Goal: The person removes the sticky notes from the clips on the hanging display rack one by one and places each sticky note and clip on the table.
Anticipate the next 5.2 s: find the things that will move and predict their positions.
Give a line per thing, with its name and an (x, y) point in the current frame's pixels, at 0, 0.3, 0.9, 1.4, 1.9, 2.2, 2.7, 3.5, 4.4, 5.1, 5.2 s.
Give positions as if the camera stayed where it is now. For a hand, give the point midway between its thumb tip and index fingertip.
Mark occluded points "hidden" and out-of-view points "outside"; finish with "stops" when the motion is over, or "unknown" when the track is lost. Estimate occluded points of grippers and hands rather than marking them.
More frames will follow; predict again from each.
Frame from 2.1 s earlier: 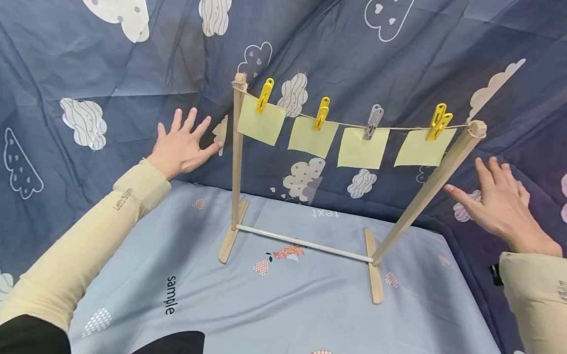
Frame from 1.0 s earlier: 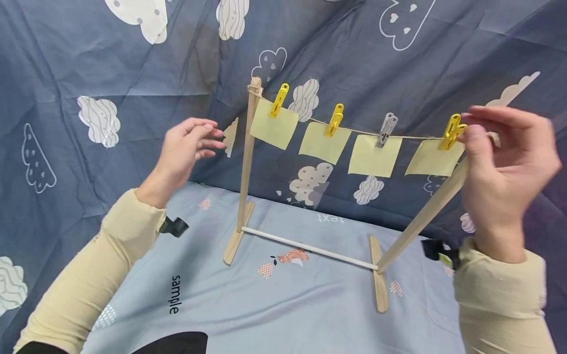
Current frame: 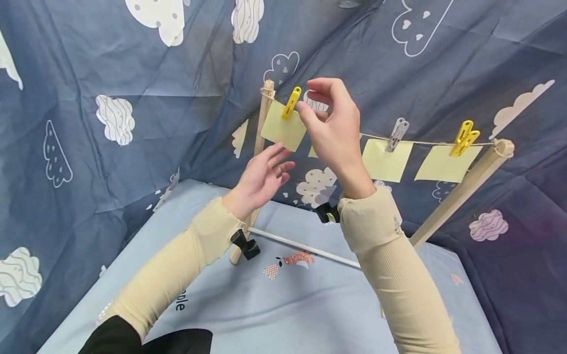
yellow sticky note: (283, 127) (283, 127) (283, 127) (282, 129) (282, 130) (283, 130) (283, 129) (283, 128) (285, 130) (280, 136) (279, 137)
yellow clothespin: (291, 103) (291, 103) (291, 101) (290, 103) (290, 104) (290, 104) (290, 103) (293, 101) (300, 93) (339, 111) (348, 115)
right hand: (313, 93) (305, 93) (300, 92) (301, 88) (302, 90) (302, 90) (303, 90) (310, 90) (319, 86) (362, 111) (372, 115)

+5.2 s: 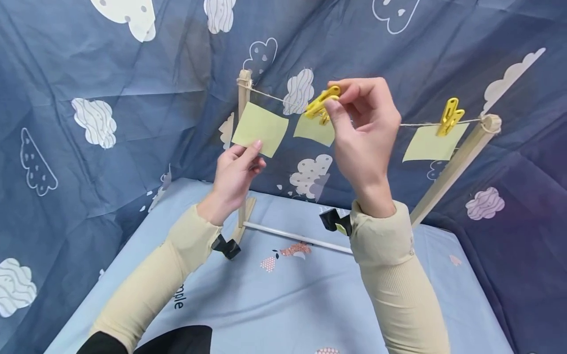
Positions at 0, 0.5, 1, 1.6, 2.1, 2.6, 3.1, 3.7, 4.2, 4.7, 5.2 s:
yellow sticky note: (260, 130) (271, 156) (264, 187) (266, 223) (261, 258) (253, 272) (253, 280) stops
yellow clothespin: (322, 101) (386, 140) (404, 193) (377, 245) (369, 293) (369, 306) (367, 311) (364, 311) (363, 317) stops
left hand: (270, 146) (274, 168) (265, 193) (264, 221) (261, 256) (255, 268) (255, 272) (256, 274) (255, 274) (267, 231) (285, 171)
right hand: (344, 99) (402, 144) (429, 195) (395, 241) (376, 282) (374, 300) (371, 306) (368, 309) (372, 300) (383, 258) (385, 185)

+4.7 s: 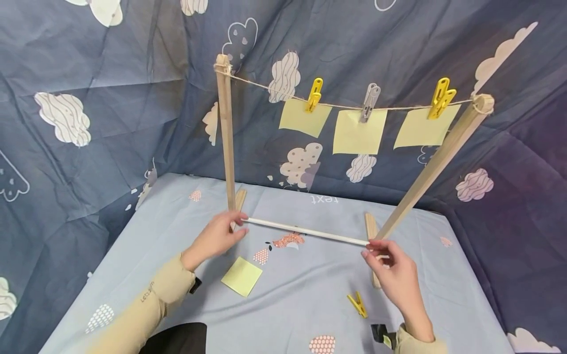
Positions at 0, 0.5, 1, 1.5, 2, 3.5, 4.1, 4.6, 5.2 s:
yellow sticky note: (305, 117) (305, 117) (305, 117) (305, 117) (304, 124) (303, 130) stops
yellow clothespin: (315, 94) (315, 94) (315, 94) (315, 94) (314, 96) (316, 98) (319, 89) (323, 82) (327, 79)
left hand: (257, 225) (272, 163) (287, 138) (302, 128) (308, 131) (312, 140) (310, 142) (308, 145) (307, 146)
right hand: (375, 247) (374, 175) (344, 104) (324, 88) (324, 81) (330, 84) (334, 76) (339, 68) (344, 65)

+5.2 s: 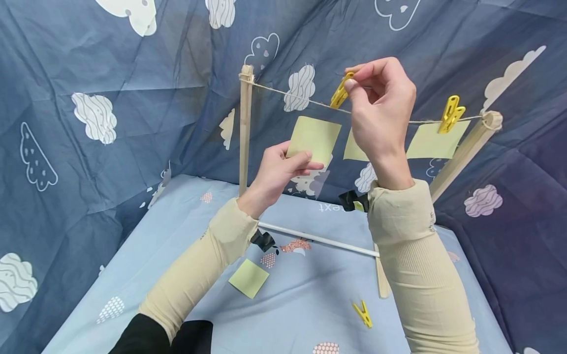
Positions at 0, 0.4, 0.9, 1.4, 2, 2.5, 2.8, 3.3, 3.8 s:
yellow sticky note: (315, 141) (315, 142) (310, 145) (306, 153) (296, 173) (294, 195) (294, 210) (296, 234) (291, 255)
yellow clothespin: (342, 90) (349, 91) (363, 99) (376, 111) (392, 137) (399, 172) (401, 194) (396, 224) (380, 250)
left hand: (321, 152) (320, 154) (314, 155) (310, 163) (300, 182) (296, 202) (297, 217) (299, 237) (295, 256)
right hand: (361, 79) (370, 81) (387, 87) (402, 102) (416, 134) (427, 167) (427, 189) (417, 218) (393, 245)

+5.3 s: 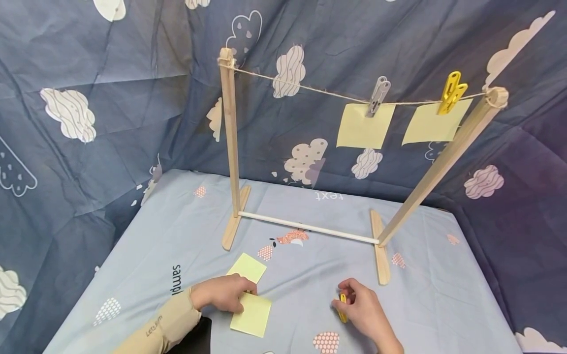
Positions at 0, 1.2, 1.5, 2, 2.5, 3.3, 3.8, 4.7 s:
left hand: (255, 306) (258, 300) (265, 294) (272, 249) (266, 183) (287, 132) (336, 145) (359, 139)
right hand: (344, 296) (349, 292) (356, 284) (383, 254) (426, 190) (412, 91) (399, 79) (394, 76)

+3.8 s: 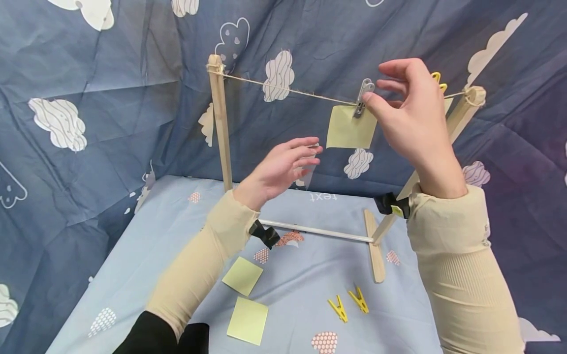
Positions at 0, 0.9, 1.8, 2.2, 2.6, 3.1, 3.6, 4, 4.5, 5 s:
yellow sticky note: (352, 128) (353, 127) (348, 128) (346, 129) (343, 133) (340, 136) (337, 136) (333, 140) (324, 140) (307, 153)
gray clothespin: (363, 97) (363, 98) (361, 101) (359, 100) (357, 96) (360, 87) (361, 81) (365, 78) (366, 81) (385, 105)
left hand: (326, 146) (348, 140) (341, 138) (339, 139) (335, 142) (332, 144) (329, 146) (323, 147) (311, 145) (295, 155)
right hand: (382, 81) (378, 78) (375, 83) (372, 85) (371, 81) (377, 73) (380, 68) (384, 66) (393, 72) (413, 101)

